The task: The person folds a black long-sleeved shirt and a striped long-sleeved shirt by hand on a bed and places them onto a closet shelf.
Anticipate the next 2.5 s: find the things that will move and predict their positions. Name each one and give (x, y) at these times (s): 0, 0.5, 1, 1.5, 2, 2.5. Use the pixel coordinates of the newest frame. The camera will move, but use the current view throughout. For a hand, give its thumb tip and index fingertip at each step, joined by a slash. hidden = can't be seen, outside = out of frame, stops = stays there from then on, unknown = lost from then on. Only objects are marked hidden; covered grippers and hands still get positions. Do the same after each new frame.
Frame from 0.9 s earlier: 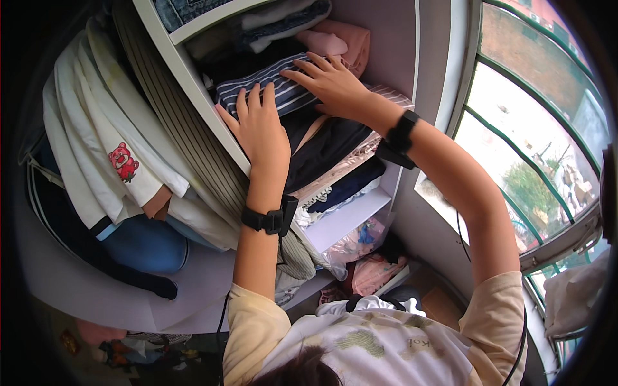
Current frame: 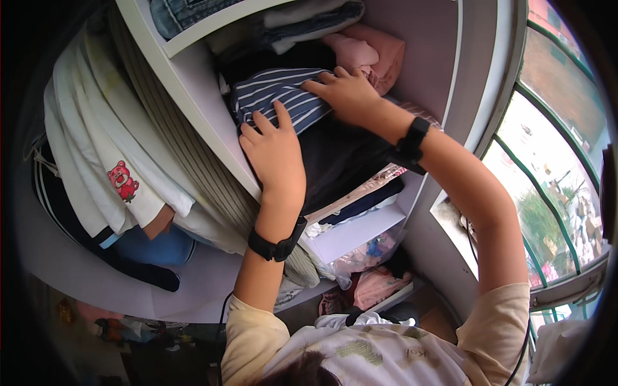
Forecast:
folded navy and white striped shirt: (282, 96) (292, 109) (291, 109) (282, 102) (306, 90) (305, 87)
left hand: (273, 134)/(273, 103) (285, 149)/(289, 116) (330, 156)/(303, 133) (313, 143)/(290, 122) (341, 179)/(315, 141) (342, 168)/(291, 133)
right hand: (328, 103)/(304, 85) (258, 111)/(253, 95) (268, 102)/(260, 83) (331, 111)/(291, 86) (260, 148)/(244, 113) (275, 150)/(250, 104)

